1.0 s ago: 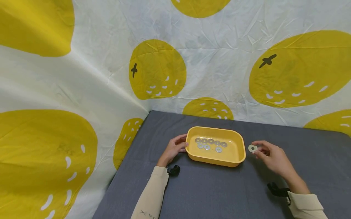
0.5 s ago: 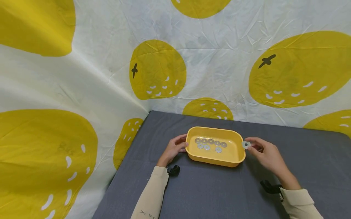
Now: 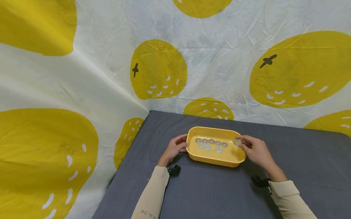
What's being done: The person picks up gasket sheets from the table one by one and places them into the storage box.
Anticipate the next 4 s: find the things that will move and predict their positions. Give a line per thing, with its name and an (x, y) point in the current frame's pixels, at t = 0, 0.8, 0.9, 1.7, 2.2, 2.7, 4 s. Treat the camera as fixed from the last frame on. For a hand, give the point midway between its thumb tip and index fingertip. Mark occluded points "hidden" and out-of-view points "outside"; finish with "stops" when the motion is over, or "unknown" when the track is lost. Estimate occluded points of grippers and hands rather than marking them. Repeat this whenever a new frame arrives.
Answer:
round silver metal washer: (237, 142) (226, 144) (226, 144) (225, 148) (224, 149) stops
right hand: (242, 142) (231, 143) (231, 144) (229, 147) stops

